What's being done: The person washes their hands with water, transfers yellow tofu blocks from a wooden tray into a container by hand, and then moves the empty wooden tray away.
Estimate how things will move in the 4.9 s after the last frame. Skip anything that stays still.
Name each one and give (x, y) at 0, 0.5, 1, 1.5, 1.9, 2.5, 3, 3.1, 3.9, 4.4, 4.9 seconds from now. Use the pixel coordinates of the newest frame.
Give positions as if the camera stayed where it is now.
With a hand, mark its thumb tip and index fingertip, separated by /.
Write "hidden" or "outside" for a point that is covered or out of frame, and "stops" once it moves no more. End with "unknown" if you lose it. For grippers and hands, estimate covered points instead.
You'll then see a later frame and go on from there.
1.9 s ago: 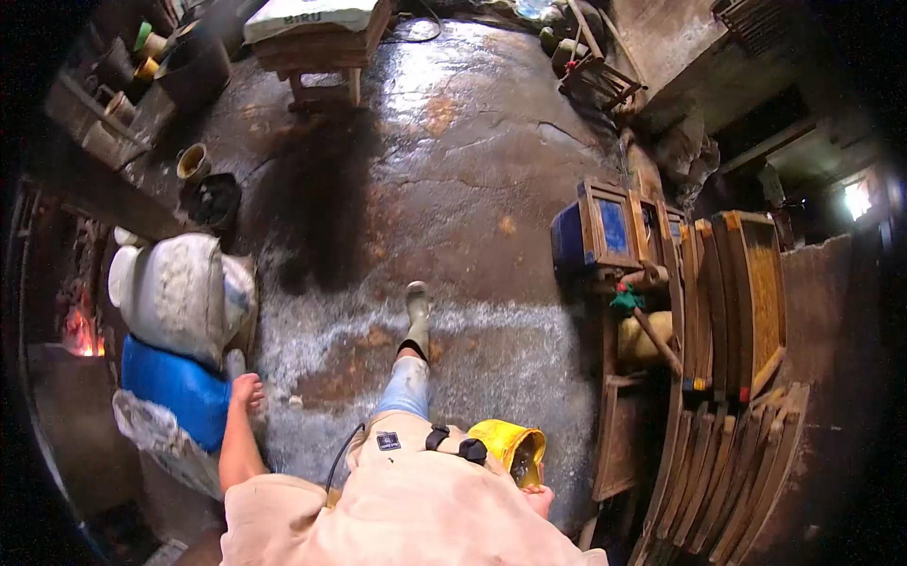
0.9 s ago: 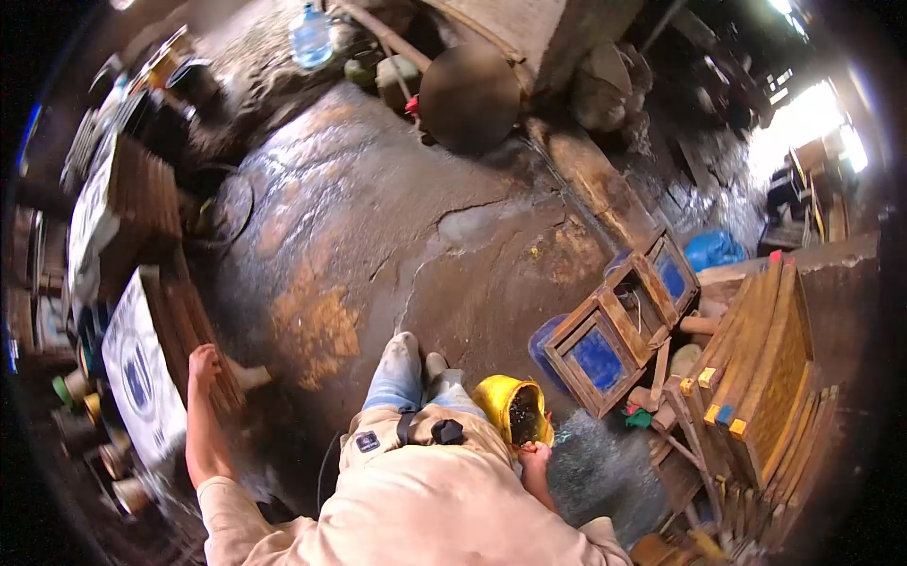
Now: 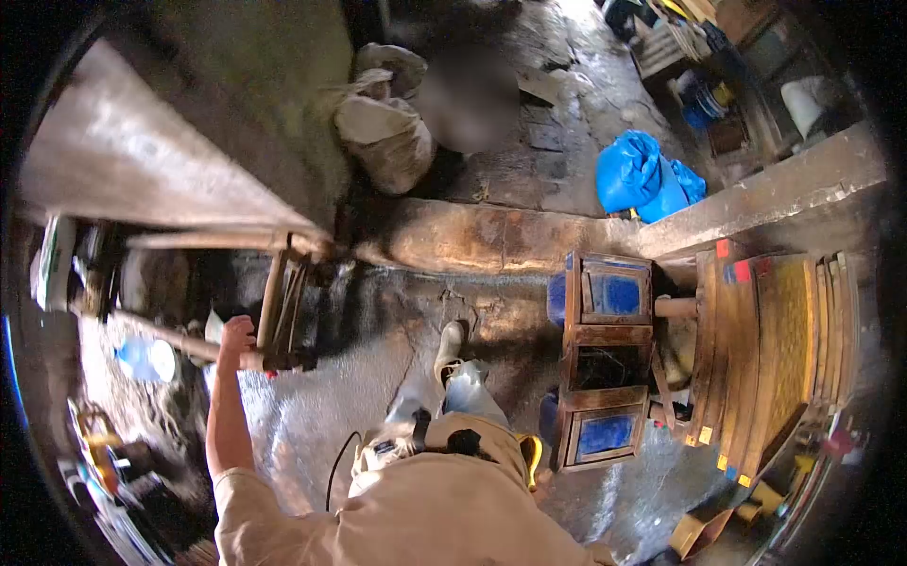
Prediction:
yellow plastic bucket with red handle: (530, 458) (535, 310) (567, 205) (602, 125) (633, 85) (642, 53) (636, 33) (635, 29) (627, 9) (631, 13) (625, 18)
left hand: (252, 325)/(256, 316) (354, 90)/(354, 91) outside (473, 18)/(471, 21) outside outside outside outside outside outside outside/(616, 0)
right hand: (530, 483)/(529, 489) (551, 354)/(550, 361) (573, 231)/(570, 230) (612, 134)/(610, 132) (637, 88)/(637, 86) (649, 56)/(649, 56) (647, 37)/(647, 36) (645, 32)/(645, 31) (631, 11)/(633, 11) (628, 10)/(629, 11) (623, 15)/(622, 15)

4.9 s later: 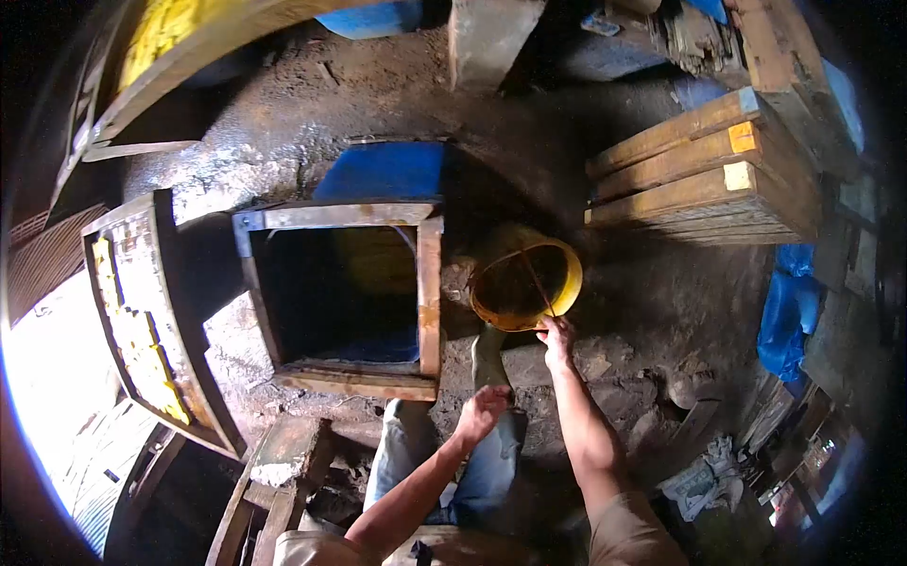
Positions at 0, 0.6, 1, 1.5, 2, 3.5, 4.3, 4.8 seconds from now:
yellow plastic bucket with red handle: (526, 280) (521, 279) (532, 303) (557, 396) (511, 462) (533, 417) (525, 215) (523, 219)
left hand: (502, 404)/(505, 391) (505, 322)/(502, 318) (489, 314)/(480, 314) (490, 380)/(489, 370) (329, 306)/(368, 292) (392, 284)/(394, 267) (447, 302)/(416, 273) (447, 300)/(415, 268)
right hand: (544, 315)/(547, 317) (542, 245)/(539, 232) (573, 289)/(578, 274) (627, 412)/(628, 367) (603, 518)/(612, 458) (598, 482)/(612, 424) (562, 262)/(568, 244) (566, 256)/(574, 231)

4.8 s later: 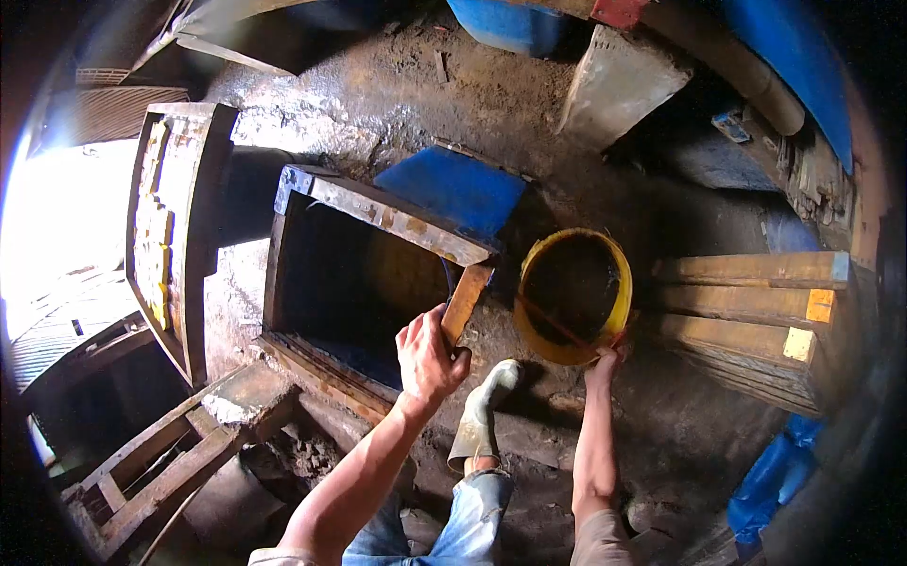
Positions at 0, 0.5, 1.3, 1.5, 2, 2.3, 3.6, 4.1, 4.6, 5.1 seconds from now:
yellow plastic bucket with red handle: (572, 297) (581, 326) (581, 326) (581, 326) (581, 326) (581, 326) hidden hidden hidden hidden
large bunch of yellow tofu blocks: hidden hidden hidden hidden (150, 232) (150, 232) (146, 215) (140, 210) (142, 212) (128, 289)
left hand: (461, 352)/(443, 306) (462, 351)/(447, 309) (625, 500)/(661, 489) (622, 561)/(660, 554) (138, 335)/(144, 324) (146, 376)/(148, 369) (114, 304)/(119, 298) (113, 290)/(118, 283) (119, 256)/(131, 242) (123, 282)/(127, 269)
right hand: (597, 352)/(616, 329) (618, 324)/(632, 311) unknown

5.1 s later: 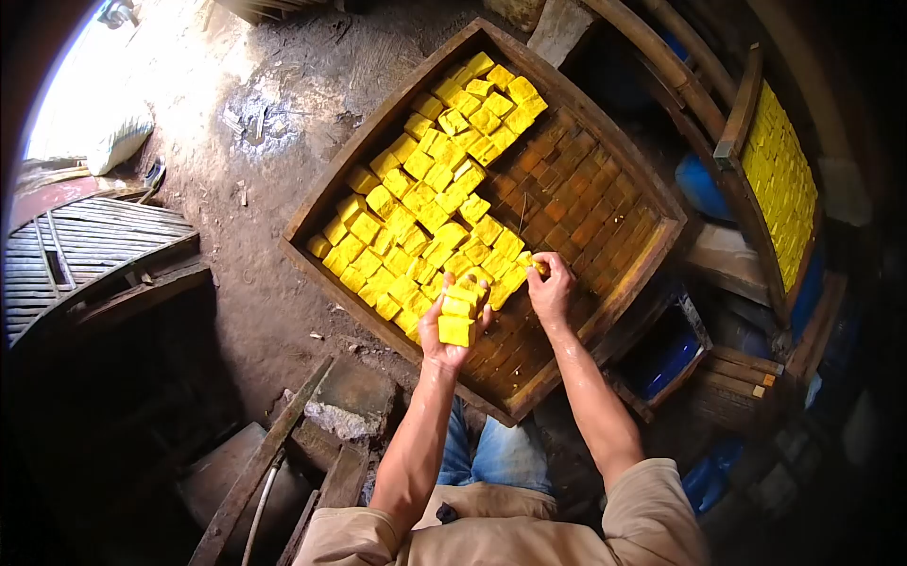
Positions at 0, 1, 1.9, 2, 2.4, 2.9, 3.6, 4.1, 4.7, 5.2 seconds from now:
large bunch of yellow tofu blocks: (459, 313) (439, 329) (411, 322) (406, 319) (401, 298) (439, 320) (424, 339) (426, 354) (416, 350) (399, 339)
left hand: (437, 295)/(447, 274) (418, 328)/(424, 296) (389, 304)/(404, 282) (383, 304)/(393, 281) (375, 287)/(390, 265) (413, 311)/(436, 285) (392, 334)/(413, 299) (388, 336)/(419, 311) (387, 340)/(410, 312) (364, 327)/(396, 299)
right hand: (534, 268)/(538, 255) (487, 241)/(491, 214) (471, 204)/(477, 188) (468, 205)/(480, 188) (453, 239)/(451, 213) (450, 343)/(452, 301) (520, 279)/(532, 258) (498, 265)/(503, 246) (465, 257)/(480, 233) (439, 242)/(449, 218)

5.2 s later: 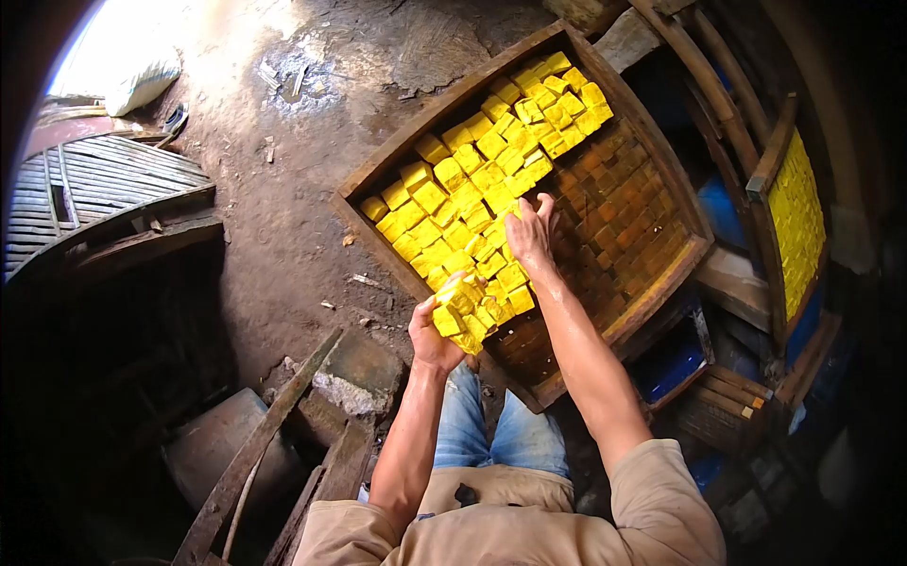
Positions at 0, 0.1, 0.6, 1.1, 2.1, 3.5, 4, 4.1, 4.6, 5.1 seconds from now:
large bunch of yellow tofu blocks: (463, 313) (462, 311) (506, 297) (498, 350) (437, 335) (539, 376) (661, 418) (664, 419) (654, 392) (661, 387)
small handful of yellow tofu blocks: hidden hidden hidden (531, 268) (510, 250) (623, 371) (675, 391) (667, 375) hidden hidden
left hand: (431, 296)/(464, 272) (425, 290)/(464, 269) (467, 272)/(507, 270) (475, 330)/(507, 317) (410, 316)/(448, 303) (521, 355)/(556, 337) (662, 404)/(666, 391) (665, 406)/(668, 394) (652, 383)/(651, 377) (661, 373)/(664, 369)
right hand: (504, 223)/(515, 202) (499, 228)/(516, 209) (538, 295)/(536, 256) (555, 279)/(565, 262) (512, 258)/(527, 238) (643, 391)/(641, 364) (683, 395)/(682, 384) (674, 377)/(673, 369) (619, 320)/(624, 311) (668, 352)/(673, 345)

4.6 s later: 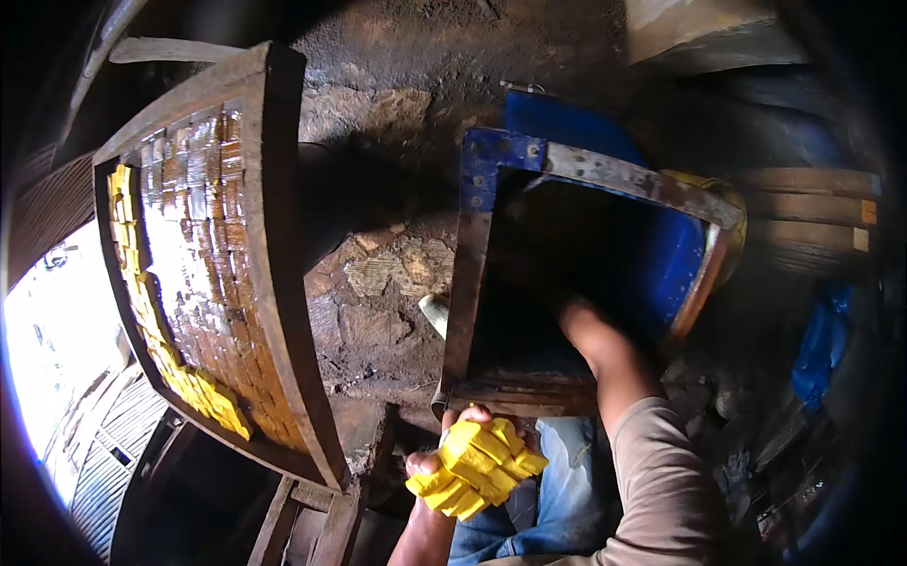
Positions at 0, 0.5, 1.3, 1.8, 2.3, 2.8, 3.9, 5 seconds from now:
large bunch of yellow tofu blocks: (473, 467) (507, 441) (540, 421) (524, 431) (566, 366) (534, 461) hidden hidden
left hand: (428, 462)/(486, 412) (458, 427)/(524, 375) (502, 395)/(541, 369) (473, 419)/(524, 384) (535, 313)/(559, 290) (511, 441)/(546, 397) (517, 343)/(520, 311) (446, 363)/(437, 344)
right hand: (498, 253)/(491, 237) (569, 292)/(571, 270) (537, 251)/(548, 215) (503, 219)/(505, 198) (558, 364)/(565, 317) (511, 261)/(517, 243) (558, 288)/(559, 273) (556, 251)/(557, 239)

